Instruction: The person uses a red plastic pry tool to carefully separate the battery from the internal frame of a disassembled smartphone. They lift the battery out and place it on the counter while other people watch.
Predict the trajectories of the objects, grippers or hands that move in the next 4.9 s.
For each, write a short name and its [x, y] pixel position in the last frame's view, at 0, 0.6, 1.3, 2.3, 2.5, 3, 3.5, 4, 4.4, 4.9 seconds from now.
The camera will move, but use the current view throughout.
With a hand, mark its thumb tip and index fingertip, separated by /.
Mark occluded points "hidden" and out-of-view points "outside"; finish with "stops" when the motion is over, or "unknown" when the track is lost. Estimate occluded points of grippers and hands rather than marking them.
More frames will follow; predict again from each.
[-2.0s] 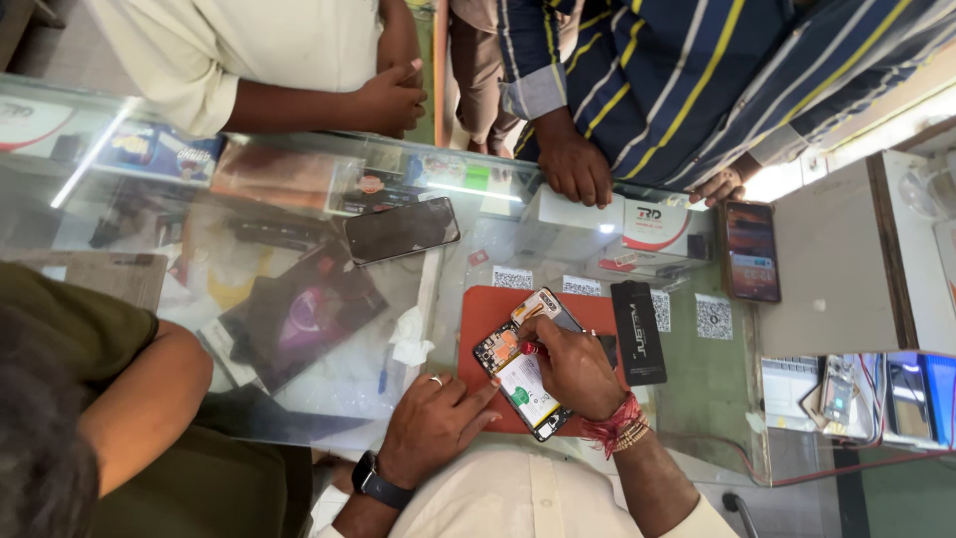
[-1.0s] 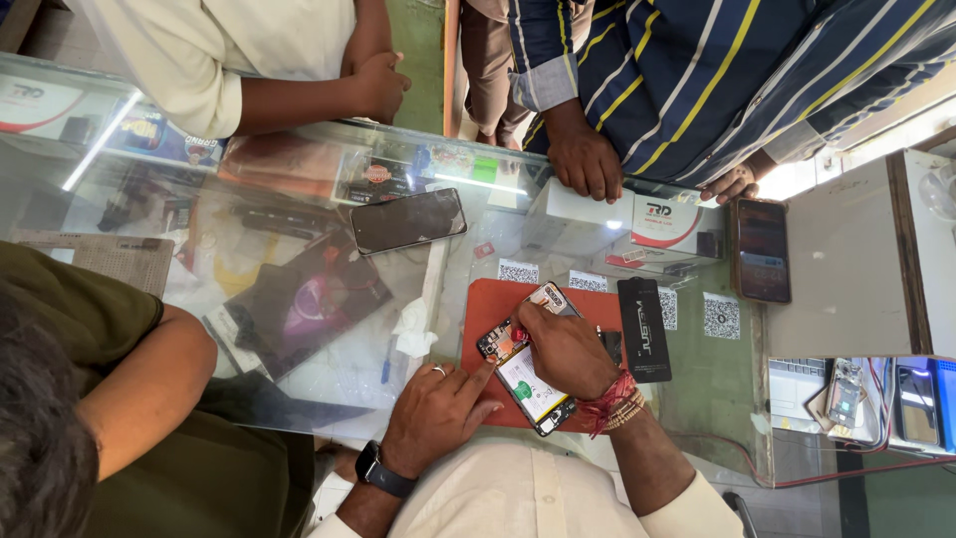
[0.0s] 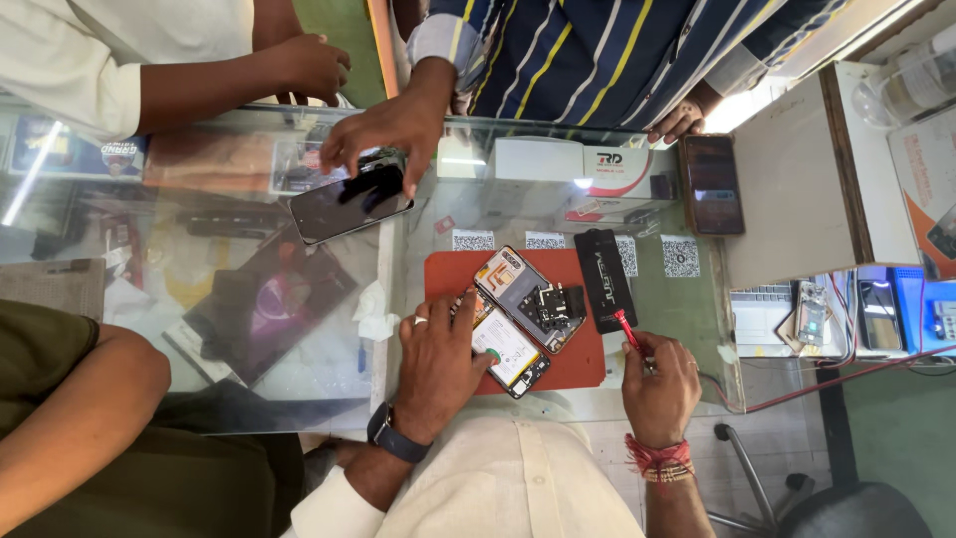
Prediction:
red pry tool: [630, 335] [560, 368] [555, 379] [616, 326] [620, 332] [644, 300] [644, 302] [624, 308] [681, 308] [660, 320]
opened smartphone frame: [500, 344] [503, 343] [489, 353] [461, 357] [471, 363] [476, 374] [478, 373] [475, 378] [471, 378] [480, 357]
white phone battery with green tab: [505, 348] [509, 351] [497, 360] [469, 365] [474, 373] [478, 384] [480, 384] [477, 389] [472, 389] [481, 366]
black card with white lettering: [605, 279] [605, 279] [605, 279] [605, 279] [605, 279] [605, 279] [609, 278] [617, 270] [641, 278] [610, 303]
left hand: [494, 363]/[470, 290] [492, 329]/[462, 280] [467, 309]/[472, 290] [435, 339]/[496, 313] [455, 349]/[506, 322] [463, 366]/[511, 333] [468, 366]/[516, 338] [464, 370]/[512, 342] [448, 377]/[505, 342] [418, 327]/[518, 313]
right hand: [626, 344]/[637, 339] [533, 400]/[557, 360] [529, 394]/[531, 374] [613, 339]/[617, 319] [618, 346]/[626, 340] [627, 313]/[645, 295] [598, 315]/[644, 289] [609, 311]/[636, 297] [673, 305]/[676, 302] [636, 326]/[659, 315]

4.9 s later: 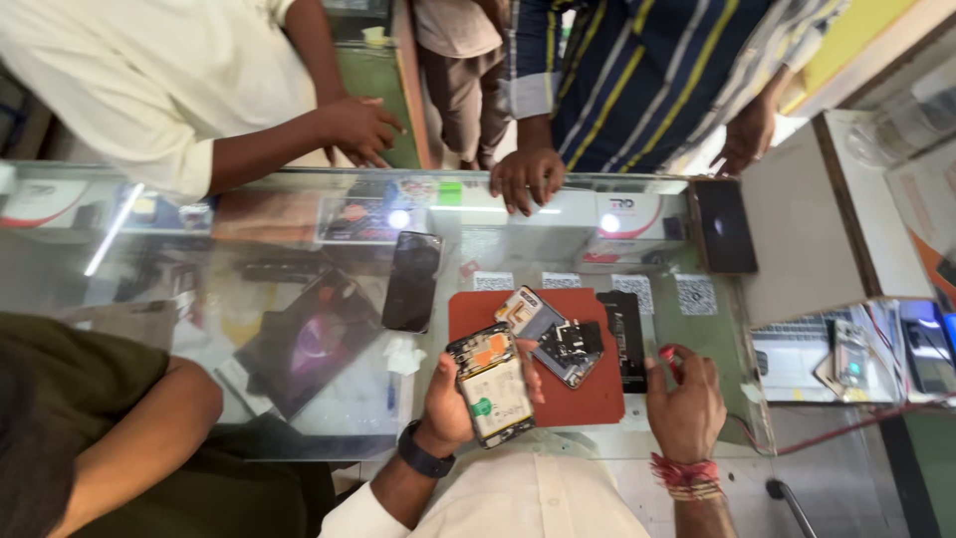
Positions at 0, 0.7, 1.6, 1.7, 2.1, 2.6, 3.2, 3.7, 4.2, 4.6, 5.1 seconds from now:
red pry tool: [669, 356] [587, 277] [595, 286] stops
opened smartphone frame: [491, 386] [476, 388] [503, 399] [503, 403] [507, 411] [508, 414] [513, 406] [540, 389] [535, 399] [516, 391] [502, 369]
white phone battery with green tab: [496, 398] [479, 402] [504, 411] [504, 415] [507, 424] [506, 425] [513, 419] [527, 414] [527, 417] [518, 405] [507, 381]
left hand: [435, 357]/[528, 347] [418, 351]/[511, 354] [469, 359]/[528, 358] [471, 366]/[532, 364] [482, 383]/[540, 369] [489, 387]/[546, 374] [479, 354]/[544, 362] [524, 390]/[561, 367] [516, 386]/[563, 369] [462, 331]/[554, 349] [434, 330]/[532, 322]
right hand: [649, 363]/[671, 352] [597, 286]/[596, 278] [528, 384]/[527, 369] [528, 391]/[533, 376] [540, 394]/[537, 387] [537, 401]/[547, 391] [541, 388]/[553, 376] [566, 384]/[572, 372] [567, 389]/[574, 381] [558, 391]/[570, 384] [512, 417]/[519, 383]

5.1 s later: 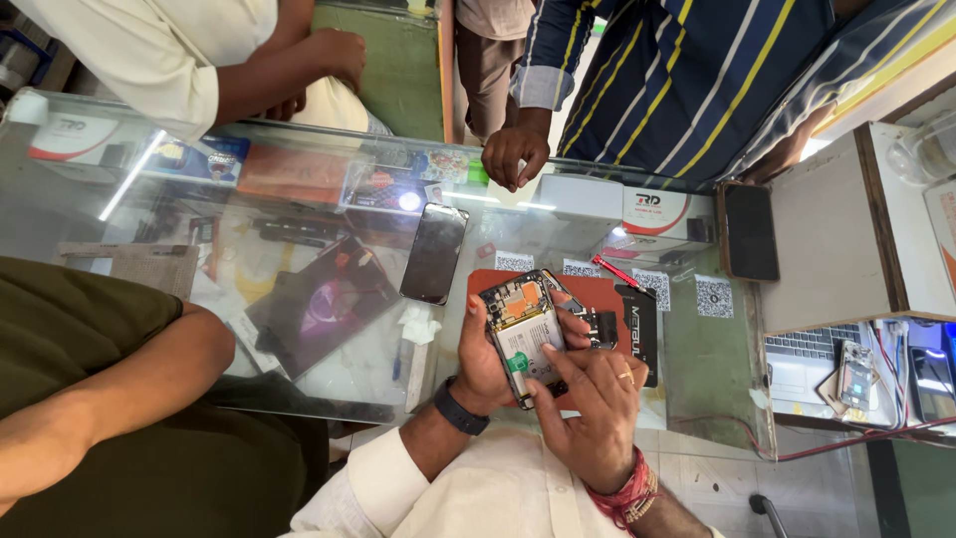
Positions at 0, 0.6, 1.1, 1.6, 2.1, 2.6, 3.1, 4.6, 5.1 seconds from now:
opened smartphone frame: [526, 338] [517, 326] [520, 328] [533, 331] [540, 340] [546, 341] [552, 346] [543, 308] [541, 303]
white phone battery with green tab: [530, 350] [524, 335] [526, 337] [536, 344] [535, 364] [540, 364] [549, 369] [549, 320] [550, 314]
left hand: [463, 292]/[560, 295] [452, 307]/[545, 284] [454, 313]/[547, 283] [477, 317]/[558, 289] [488, 299]/[561, 298] [501, 290]/[568, 301] [513, 300]/[570, 302] [493, 303]/[555, 262] [505, 301]/[556, 259]
right hand: [534, 384]/[546, 350] [516, 372]/[522, 352] [527, 369]/[535, 350] [540, 348]/[537, 343] [547, 345]/[542, 350] [550, 341]/[552, 348] [564, 338]/[564, 345] [546, 353]/[556, 343] [549, 348]/[554, 343]

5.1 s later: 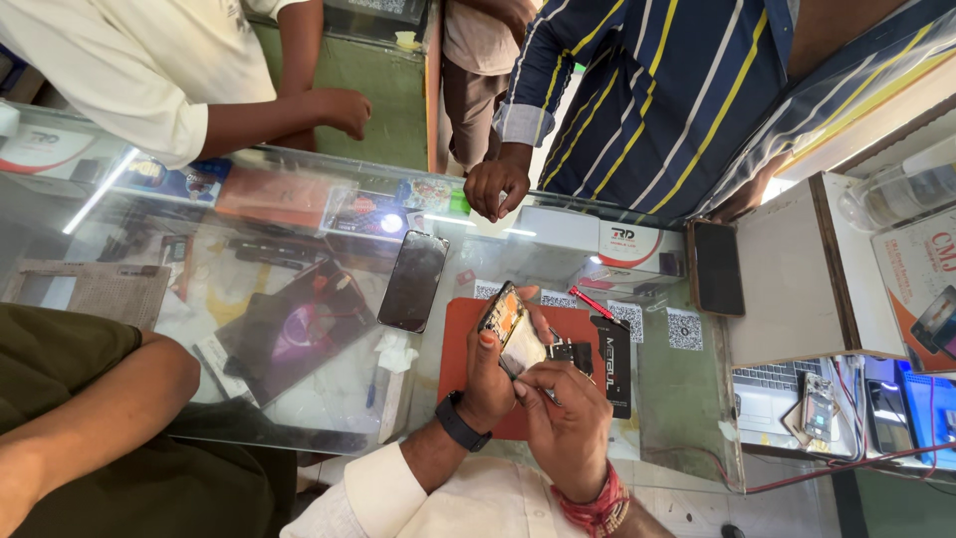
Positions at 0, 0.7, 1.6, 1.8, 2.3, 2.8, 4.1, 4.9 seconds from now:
opened smartphone frame: [515, 339] [515, 344] [502, 407] [502, 410] [499, 413] [495, 408] [479, 394] [460, 385]
white phone battery with green tab: [524, 350] [525, 359] [513, 410] [516, 404] [517, 396] [516, 393] [536, 399] [551, 396]
left hand: [480, 338]/[531, 295] [494, 332]/[534, 312] [513, 373]/[522, 340] [511, 383]/[523, 342] [502, 388]/[519, 347] [496, 382]/[516, 342] [464, 371]/[487, 322] [440, 352]/[457, 303]
right hand: [523, 383]/[527, 378] [515, 397]/[533, 386] [494, 427]/[511, 449] [497, 424]/[512, 450] [499, 429]/[504, 449] [497, 423]/[506, 446] [555, 400]/[562, 415] [559, 398]/[574, 368]

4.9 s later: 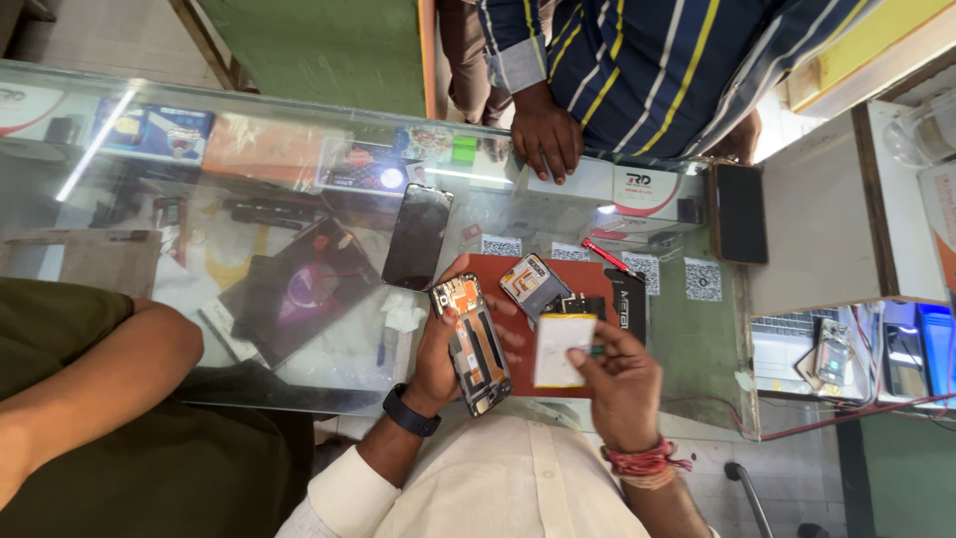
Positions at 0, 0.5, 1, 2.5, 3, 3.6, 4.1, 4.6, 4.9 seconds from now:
opened smartphone frame: [471, 344] [461, 325] [462, 332] [481, 327] stops
white phone battery with green tab: [565, 351] [667, 329] [673, 352] [576, 370] [632, 351] [642, 328] [633, 325] [654, 326] [575, 359]
left hand: [448, 311]/[465, 258] [456, 325]/[463, 286] [459, 336]/[451, 305] [571, 369]/[566, 378] [502, 342]/[503, 347] [584, 495]/[595, 476] outside/[624, 529] [458, 380]/[444, 371] [550, 386]/[537, 359]
right hand: [573, 353]/[588, 322] [674, 336]/[695, 314] [685, 358]/[707, 343] [595, 373]/[588, 355] [661, 320]/[642, 332] [657, 305]/[652, 293] [650, 311]/[648, 288] [669, 311]/[673, 297] [597, 342]/[595, 327]

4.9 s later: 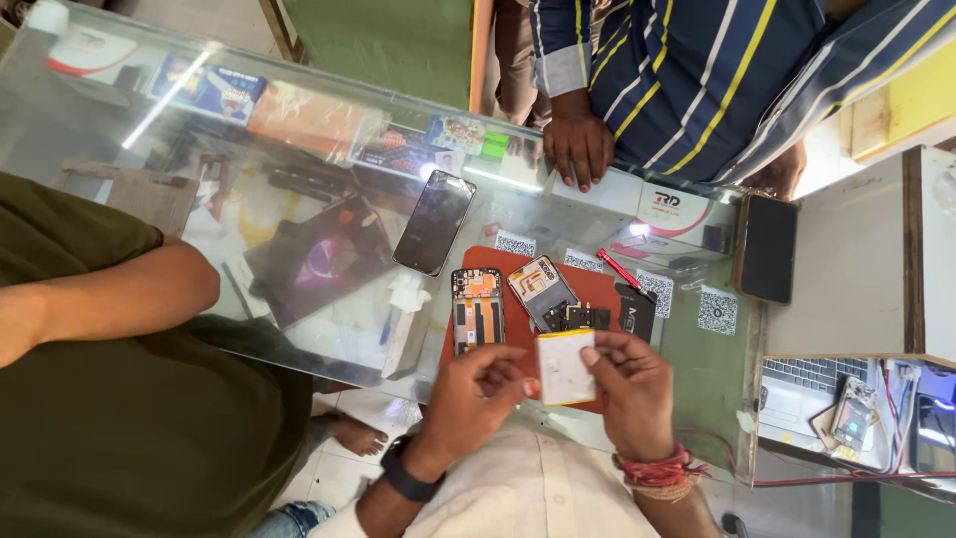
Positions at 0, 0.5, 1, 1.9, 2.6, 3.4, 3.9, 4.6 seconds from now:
white phone battery with green tab: [566, 368] [563, 383] [560, 379] [602, 298] [566, 316] stops
left hand: [533, 386]/[526, 358] [553, 384]/[554, 382] [548, 379]/[553, 374] [466, 354]/[468, 341] [492, 348]/[451, 303] [508, 346]/[454, 283] [508, 346]/[463, 282] [511, 338]/[453, 277]
right hand: [590, 354]/[591, 339] [592, 384]/[591, 369] [590, 384]/[592, 371] [601, 318]/[601, 313] [555, 340]/[581, 307] [563, 370]/[638, 308] [556, 354]/[613, 285] [546, 344]/[594, 269]

